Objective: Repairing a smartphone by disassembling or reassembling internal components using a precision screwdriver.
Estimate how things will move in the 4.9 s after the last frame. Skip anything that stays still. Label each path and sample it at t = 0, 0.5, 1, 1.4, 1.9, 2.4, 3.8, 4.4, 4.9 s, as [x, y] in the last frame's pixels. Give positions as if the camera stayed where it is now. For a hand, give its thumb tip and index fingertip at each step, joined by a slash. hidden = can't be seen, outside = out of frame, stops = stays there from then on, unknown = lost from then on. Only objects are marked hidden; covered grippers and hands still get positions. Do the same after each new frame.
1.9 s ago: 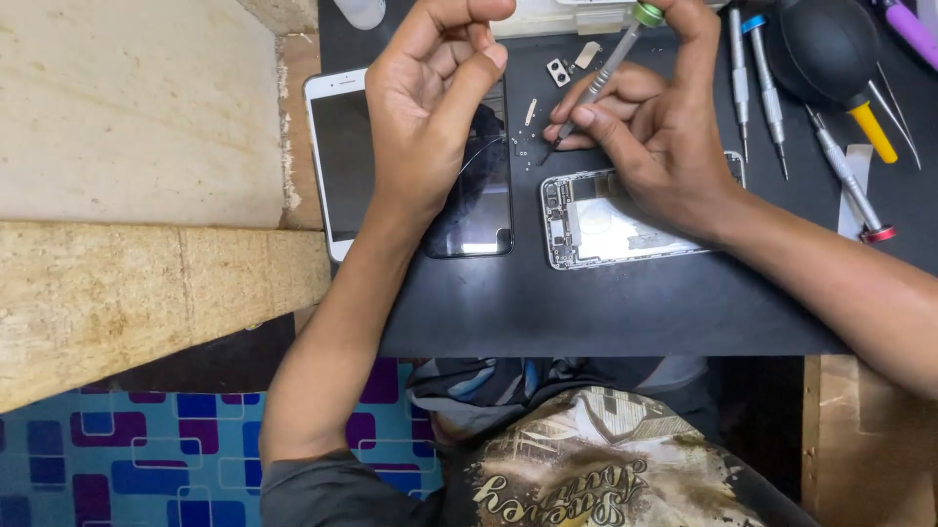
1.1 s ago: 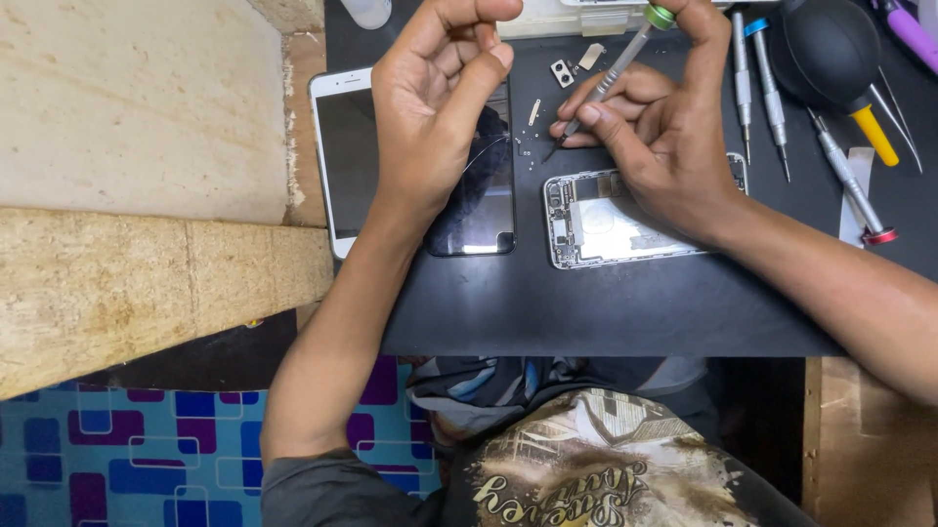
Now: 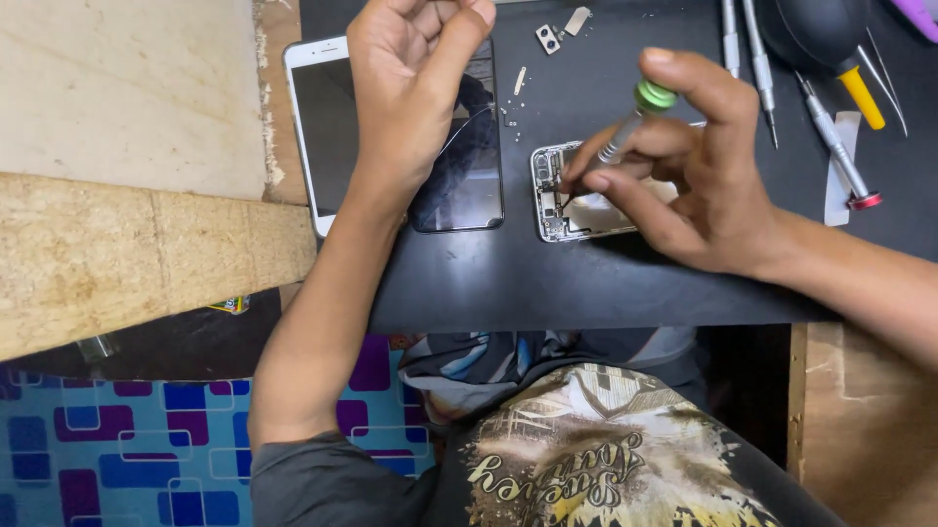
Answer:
green-capped precision screwdriver: [617, 142] [634, 171] [626, 189] [618, 198] [611, 203] [611, 203] [641, 182] [614, 202] [594, 214]
left hand: [486, 6]/[478, 7] outside outside/[459, 30] [488, 1]/[461, 29] [484, 6]/[473, 6] [484, 9]/[473, 6] [503, 83]/[524, 68] [507, 66]/[532, 51] [505, 66]/[532, 49]
right hand: [597, 181]/[655, 66] [615, 202]/[692, 115] [611, 214]/[681, 152] [604, 219]/[667, 175] [596, 226]/[657, 179] [593, 226]/[659, 184] [617, 212]/[703, 142] [595, 223]/[658, 180] [579, 238]/[627, 192]

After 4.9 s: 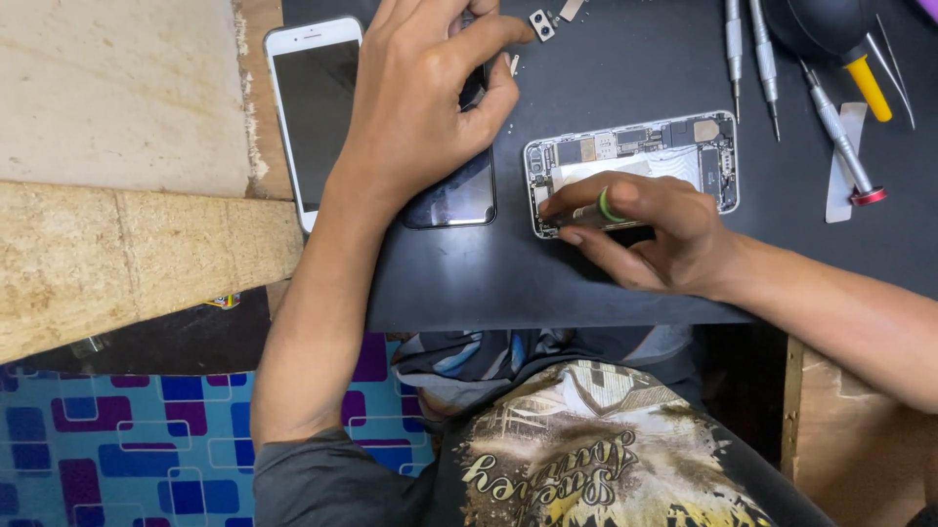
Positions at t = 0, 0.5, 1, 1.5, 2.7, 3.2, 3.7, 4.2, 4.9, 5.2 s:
green-capped precision screwdriver: [585, 214] [559, 226] [563, 228] [570, 231] outside [914, 109] stops
red-capped precision screwdriver: [838, 136] [838, 136] [838, 136] [838, 136] [838, 136] [895, 119] [671, 78] [623, 32] [562, 56] [579, 43]
left hand: [492, 56]/[520, 38] [489, 51]/[521, 32] [486, 51]/[521, 30] [488, 48]/[523, 30] [502, 10]/outside outside outside [469, 1]/outside [476, 8]/outside [478, 8]/outside
right hand: [570, 236]/[617, 193] [564, 236]/[593, 204] [561, 235]/[589, 202] [559, 236]/[594, 209] [937, 96]/outside [901, 143]/[894, 143] [670, 82]/[678, 66] [609, 66]/outside [547, 80]/outside [559, 68]/outside

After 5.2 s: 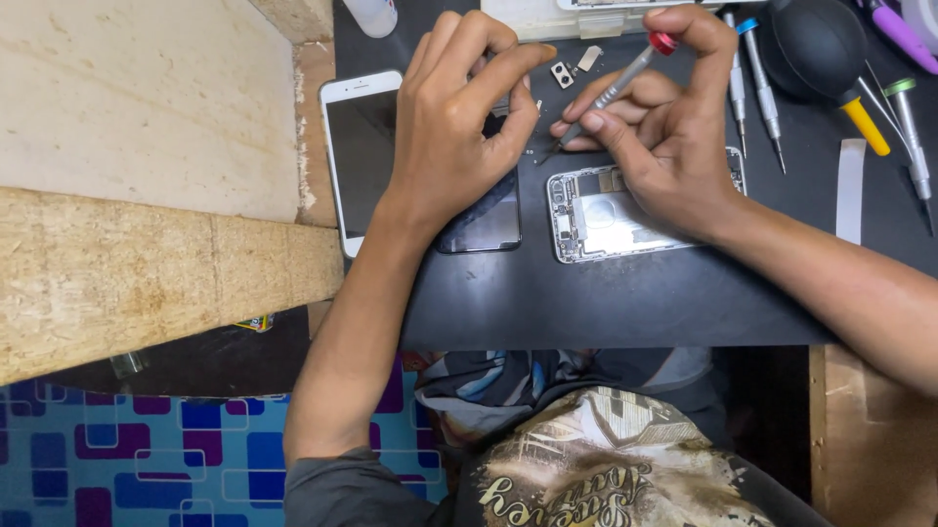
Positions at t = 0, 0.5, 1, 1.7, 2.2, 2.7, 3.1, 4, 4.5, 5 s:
red-capped precision screwdriver: [608, 97] [613, 95] [615, 92] [617, 94] [619, 92] [619, 196] [634, 220] [623, 226] [592, 243] [580, 253]
right hand: [587, 115]/[647, 40] [589, 114]/[648, 35] [592, 111]/[650, 33] [595, 111]/[653, 32] [598, 110]/[655, 29] [606, 219]/[650, 144] [619, 239]/[673, 191] [603, 248]/[654, 198] [582, 266]/[610, 219] [574, 270]/[575, 230]

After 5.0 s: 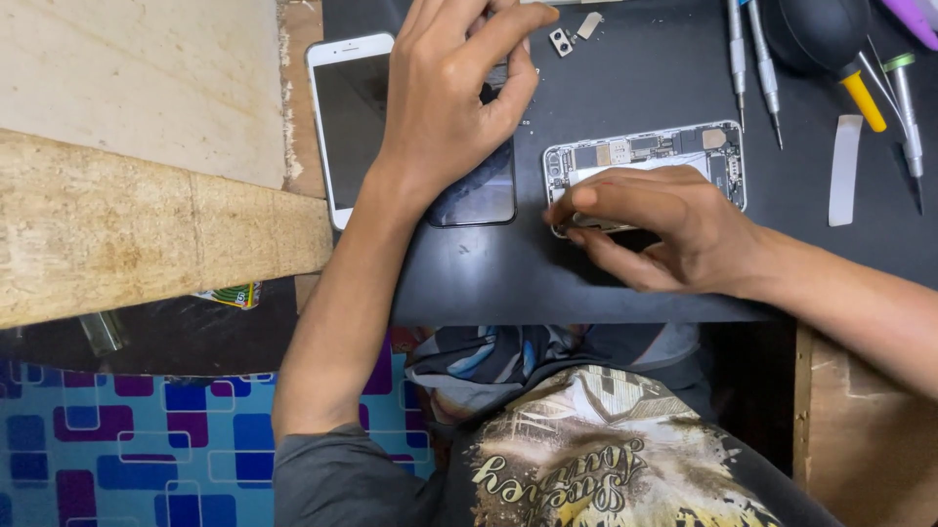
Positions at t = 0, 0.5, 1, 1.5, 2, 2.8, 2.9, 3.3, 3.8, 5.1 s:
red-capped precision screwdriver: [580, 218] [582, 221] [598, 209] [595, 200] [589, 220] [606, 60] [605, 58] [612, 56] [610, 55] [629, 118]
right hand: [571, 241]/[575, 195] [565, 238]/[572, 204] [556, 242]/[572, 217] [554, 236]/[571, 202] [579, 236]/[599, 188] [577, 79]/[642, 4] [577, 79]/[641, 5] [581, 75]/outside [578, 77]/outside [598, 147]/[664, 48]

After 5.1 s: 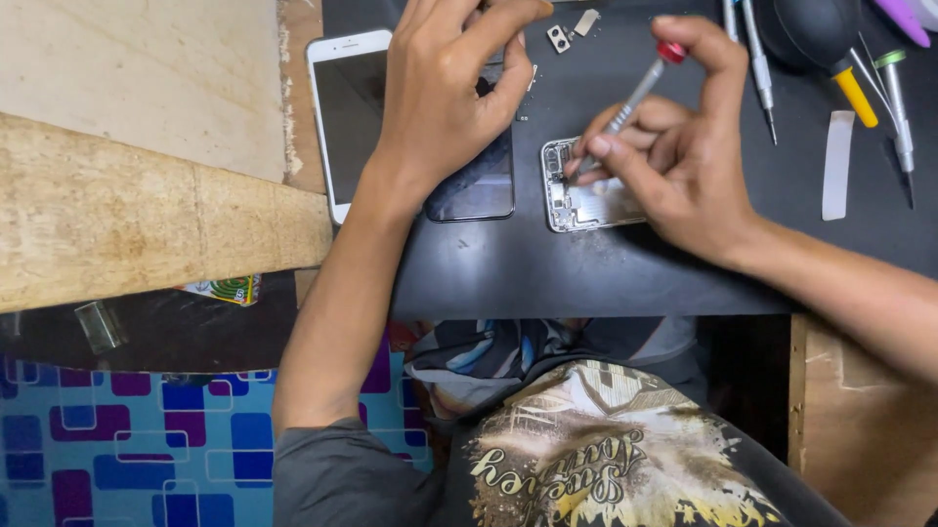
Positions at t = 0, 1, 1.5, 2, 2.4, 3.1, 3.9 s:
red-capped precision screwdriver: [624, 114] [618, 148] [620, 150] [580, 203] [562, 218] [560, 212] [584, 185]
right hand: [594, 144]/[659, 46] [593, 171]/[648, 90] [592, 175]/[651, 97] [581, 218]/[597, 177] [562, 227]/[557, 197] [546, 219]/[553, 187] [576, 200]/[591, 146]

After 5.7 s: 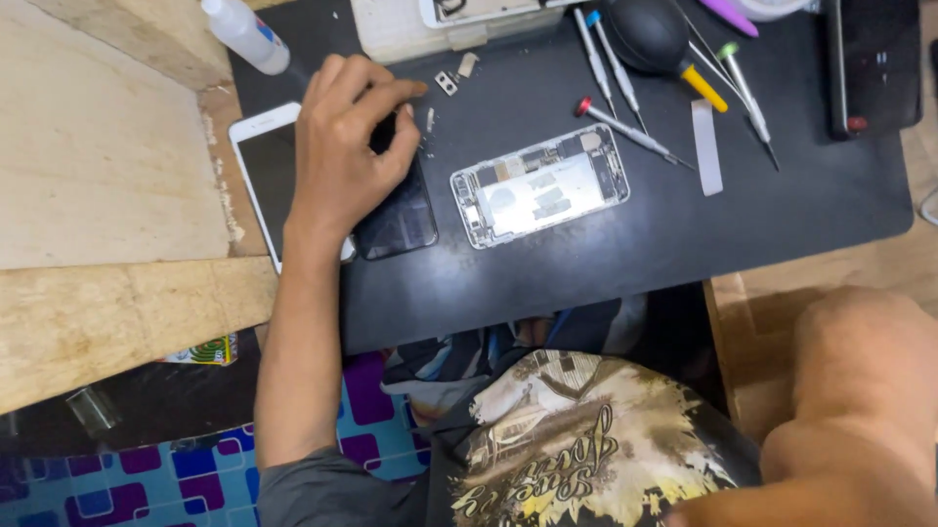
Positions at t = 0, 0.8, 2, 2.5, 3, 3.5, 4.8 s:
left hand: [401, 97]/[419, 88] [404, 99]/[426, 90] [391, 103]/[405, 87] [390, 99]/[406, 87] [393, 100]/[405, 90] [392, 107]/[409, 95] [426, 112]/[442, 103]
right hand: outside/[422, 488] [407, 514]/[322, 460] [442, 165]/[438, 154] [440, 177]/[437, 152] [485, 216]/[471, 188] [484, 245]/[472, 229] [498, 242]/[481, 222]

